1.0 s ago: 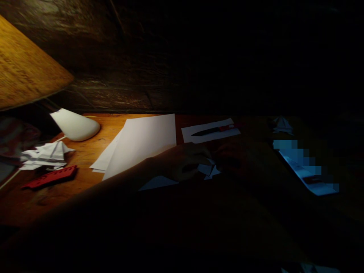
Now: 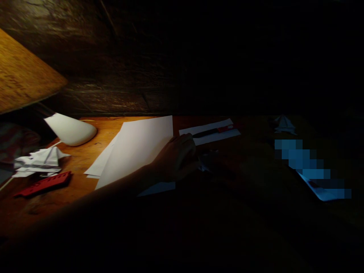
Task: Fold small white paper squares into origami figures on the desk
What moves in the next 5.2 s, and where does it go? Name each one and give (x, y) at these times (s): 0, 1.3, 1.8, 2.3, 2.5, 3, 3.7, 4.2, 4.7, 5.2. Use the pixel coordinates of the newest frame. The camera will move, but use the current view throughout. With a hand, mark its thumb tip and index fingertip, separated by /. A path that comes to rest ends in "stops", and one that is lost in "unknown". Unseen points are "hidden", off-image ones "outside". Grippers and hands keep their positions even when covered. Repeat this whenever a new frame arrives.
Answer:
small white folded origami paper: (205, 163) (211, 172) (211, 176) (212, 178) (215, 177) (215, 177) (210, 184) (212, 182) (209, 181) (212, 184)
left hand: (200, 165)/(194, 159) (204, 168)/(201, 161) (201, 168)/(201, 166) (205, 171)/(210, 173) (205, 175)/(211, 175) (208, 176)/(215, 175) (204, 180)/(209, 179) (207, 181)/(204, 184) (204, 182)/(212, 176) (206, 190)/(215, 182)
right hand: (214, 179)/(208, 162) (219, 162)/(215, 161) (223, 166)/(218, 170) (226, 168)/(218, 170) (226, 163)/(223, 164) (229, 171)/(221, 165) (219, 179)/(219, 179) (214, 173)/(214, 173) (213, 173)/(214, 166) (214, 176)/(218, 164)

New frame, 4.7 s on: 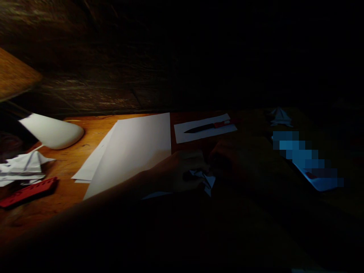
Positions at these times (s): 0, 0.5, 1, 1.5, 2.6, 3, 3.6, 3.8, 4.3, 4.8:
small white folded origami paper: (206, 179) (210, 182) (214, 183) (213, 184) (212, 164) (212, 164) (207, 170) (205, 173) (208, 172) (207, 166)
left hand: (202, 180)/(210, 174) (204, 188)/(213, 180) (209, 191)/(206, 184) (209, 191)/(206, 184) (202, 188)/(207, 187) (203, 190)/(207, 186) (205, 180)/(201, 184) (205, 172)/(197, 183) (206, 174)/(204, 180) (206, 180)/(211, 182)
right hand: (210, 170)/(212, 163) (212, 173)/(215, 160) (212, 176)/(211, 167) (215, 178)/(212, 165) (217, 174)/(212, 173) (222, 179)/(209, 170) (215, 181)/(214, 171) (216, 177)/(219, 174) (218, 177)/(219, 175) (218, 181)/(207, 170)

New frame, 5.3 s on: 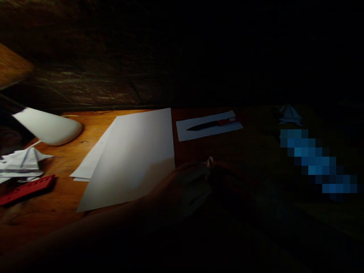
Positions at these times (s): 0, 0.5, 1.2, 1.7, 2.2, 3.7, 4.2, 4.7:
small white folded origami paper: (209, 168) (210, 167) (213, 165) (213, 165) (213, 176) (213, 172) (213, 172) (213, 169)
left hand: (211, 188)/(209, 195) (212, 191)/(210, 195) (206, 190)/(212, 187) (207, 189)/(219, 179) (207, 190)/(215, 193) (208, 191)/(216, 190) (207, 190)/(212, 180) (203, 191)/(205, 190)
right hand: (225, 178)/(209, 168) (226, 182)/(211, 168) (229, 186)/(212, 179) (229, 194)/(222, 187) (236, 187)/(226, 182) (233, 196)/(230, 193) (226, 208)/(217, 190) (224, 208)/(216, 190)

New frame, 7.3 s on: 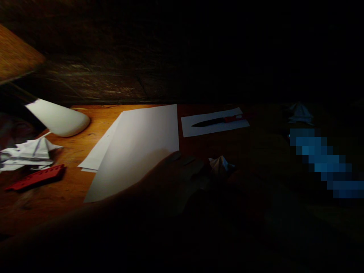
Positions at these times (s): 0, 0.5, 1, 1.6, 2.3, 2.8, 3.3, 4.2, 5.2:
small white folded origami paper: (220, 167) (212, 182) (212, 177) (213, 178) (212, 177) (213, 176) (212, 179) (215, 180) (222, 183)
left hand: (200, 185)/(206, 184) (196, 178)/(213, 172) (201, 184)/(217, 173) (202, 187)/(216, 174) (205, 184)/(217, 170) (201, 184)/(215, 170) (201, 183)/(217, 171) (202, 179)/(202, 180) (211, 206)/(226, 187)

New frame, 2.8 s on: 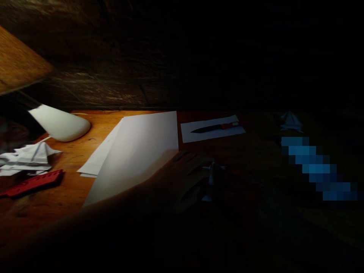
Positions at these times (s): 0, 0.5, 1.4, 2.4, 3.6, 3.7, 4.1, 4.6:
small white folded origami paper: (211, 180) (210, 183) (214, 185) (220, 187) (217, 180) (216, 185) (217, 186) (227, 192)
left hand: (199, 188)/(213, 174) (200, 187)/(215, 175) (201, 184)/(201, 184) (209, 210)/(223, 192) (213, 173)/(208, 174) (215, 176)/(204, 185) (213, 182)/(204, 190) (210, 209)/(231, 195)

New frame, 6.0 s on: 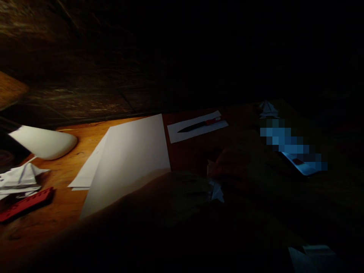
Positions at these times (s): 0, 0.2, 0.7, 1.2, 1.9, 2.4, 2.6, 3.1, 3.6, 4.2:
small white folded origami paper: (216, 188) (215, 189) (214, 177) (214, 176) (214, 176) (213, 177) (211, 178) (207, 174) (204, 173) (208, 177)
left hand: (199, 208)/(217, 203) (200, 204)/(217, 198) (207, 200)/(221, 184) (206, 199)/(218, 184) (202, 200)/(216, 186) (203, 202)/(215, 186) (203, 203)/(215, 182) (205, 202)/(213, 186) (203, 202)/(214, 185) (195, 188)/(208, 171)
right hand: (217, 177)/(210, 177) (215, 181)/(211, 178) (212, 163)/(214, 149) (217, 164)/(219, 163) (217, 169)/(221, 168) (217, 176)/(221, 173) (217, 179)/(222, 176) (219, 184)/(219, 179) (216, 186)/(217, 173) (213, 187)/(211, 165)

